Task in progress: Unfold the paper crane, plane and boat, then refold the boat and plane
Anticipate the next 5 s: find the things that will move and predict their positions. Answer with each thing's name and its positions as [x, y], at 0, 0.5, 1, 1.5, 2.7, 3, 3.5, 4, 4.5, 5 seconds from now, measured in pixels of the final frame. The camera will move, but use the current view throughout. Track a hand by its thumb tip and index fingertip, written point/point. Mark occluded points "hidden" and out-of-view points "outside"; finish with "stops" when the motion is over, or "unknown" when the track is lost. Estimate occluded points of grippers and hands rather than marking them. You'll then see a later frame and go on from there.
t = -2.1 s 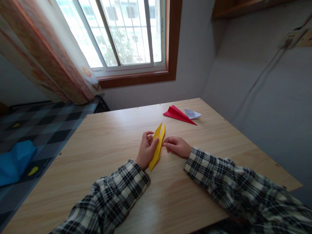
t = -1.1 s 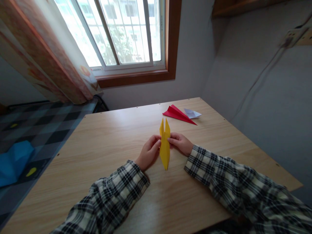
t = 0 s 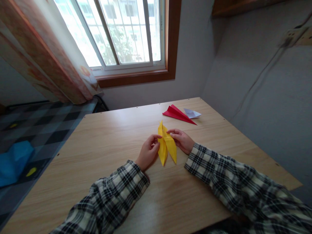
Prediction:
left hand: [160, 143]/[162, 139] [162, 143]/[161, 138] [163, 144]/[163, 138] [166, 145]/[161, 137] [159, 139]/[155, 136] [159, 139]/[157, 137] [159, 140]/[157, 137] [156, 139]/[153, 137] [157, 139]/[156, 140] [158, 141]/[161, 137]
right hand: [169, 135]/[168, 133] [166, 139]/[165, 136] [166, 138]/[165, 141] [166, 139]/[165, 140] [166, 139]/[171, 138] [164, 142]/[169, 138] [164, 144]/[168, 139] [167, 138]/[170, 135] [165, 140]/[166, 138] [166, 140]/[164, 134]

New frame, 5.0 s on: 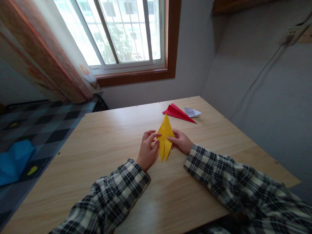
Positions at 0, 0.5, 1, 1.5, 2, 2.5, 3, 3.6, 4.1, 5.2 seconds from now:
yellow origami paper: [165, 137] [168, 133] [162, 130] [163, 132] [165, 136] [163, 136] stops
left hand: [158, 140]/[161, 136] [169, 149]/[167, 134] [159, 139]/[162, 136] [163, 143]/[163, 133] [164, 141]/[166, 136] [162, 137]/[162, 137] [160, 137]/[163, 139] [160, 137]/[161, 139] [162, 138]/[165, 141] [159, 135]/[162, 135]
right hand: [166, 139]/[164, 133] [166, 137]/[166, 131] [167, 138]/[168, 138] [167, 135]/[169, 135] [164, 135]/[165, 135] [166, 137]/[165, 137] [165, 140]/[166, 137] [165, 142]/[163, 135] [165, 144]/[165, 137] [165, 139]/[168, 128]

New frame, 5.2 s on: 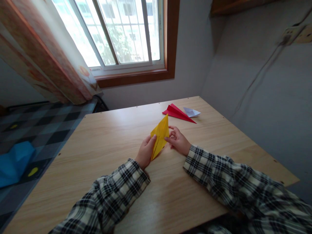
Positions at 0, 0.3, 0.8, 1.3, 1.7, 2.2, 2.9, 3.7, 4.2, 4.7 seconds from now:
left hand: [158, 135]/[161, 135] [159, 136]/[162, 136] [165, 143]/[159, 131] [160, 137]/[158, 131] [156, 135]/[158, 132] [158, 137]/[158, 132] [160, 139]/[157, 135] [160, 138]/[158, 136] [159, 138]/[157, 137] [154, 135]/[155, 137]
right hand: [164, 138]/[167, 128] [163, 138]/[163, 137] [165, 137]/[163, 137] [164, 138]/[163, 139] [164, 139]/[162, 138] [166, 136]/[168, 123] [166, 138]/[164, 136] [165, 139]/[163, 137] stops

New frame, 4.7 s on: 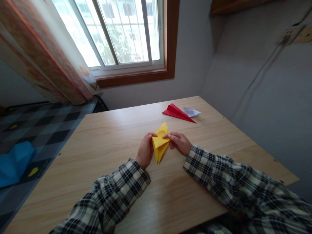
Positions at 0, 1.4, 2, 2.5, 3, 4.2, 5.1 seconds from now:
yellow origami paper: [161, 141] [163, 142] [160, 142] [159, 140] [161, 142] [162, 133] [160, 133]
left hand: [154, 134]/[156, 137] [160, 138]/[158, 138] [157, 136]/[156, 135] [155, 134]/[155, 132] [157, 135]/[157, 130] [159, 137]/[155, 134] [153, 133]/[152, 133]
right hand: [168, 136]/[163, 139] [165, 138]/[164, 137] [165, 139]/[165, 143] [166, 136]/[165, 130] [166, 138]/[164, 135] [168, 132]/[168, 136] [171, 130]/[171, 131]

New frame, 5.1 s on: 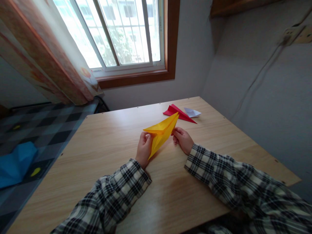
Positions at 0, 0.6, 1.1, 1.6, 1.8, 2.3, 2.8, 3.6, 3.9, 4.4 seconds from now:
yellow origami paper: [161, 133] [159, 133] [157, 131] [156, 133] [156, 133] [156, 132] [158, 132] [161, 131] [163, 129] [160, 140]

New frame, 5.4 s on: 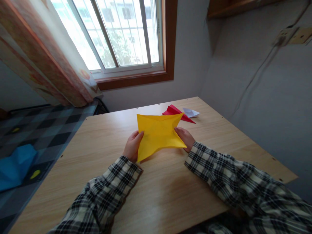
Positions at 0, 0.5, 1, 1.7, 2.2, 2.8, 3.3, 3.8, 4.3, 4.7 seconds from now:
yellow origami paper: [157, 134] [155, 135] [156, 135] [157, 135] [159, 137] [159, 139] [162, 144] [152, 133] [124, 133] [126, 131]
left hand: [146, 132]/[146, 130] [143, 132]/[143, 132] [142, 131]/[142, 131] [141, 131]/[141, 132] [139, 129]/[144, 131] [138, 128]/[144, 132] [145, 132]/[149, 135] [131, 126]/[135, 129] [104, 132]/[90, 127] [131, 138]/[125, 133]
right hand: [173, 127]/[169, 130] [168, 134]/[169, 124] [170, 136]/[168, 129] [174, 126]/[170, 126] [177, 124]/[171, 126] [175, 128]/[170, 126] [177, 126]/[170, 126] [182, 123]/[176, 123] stops

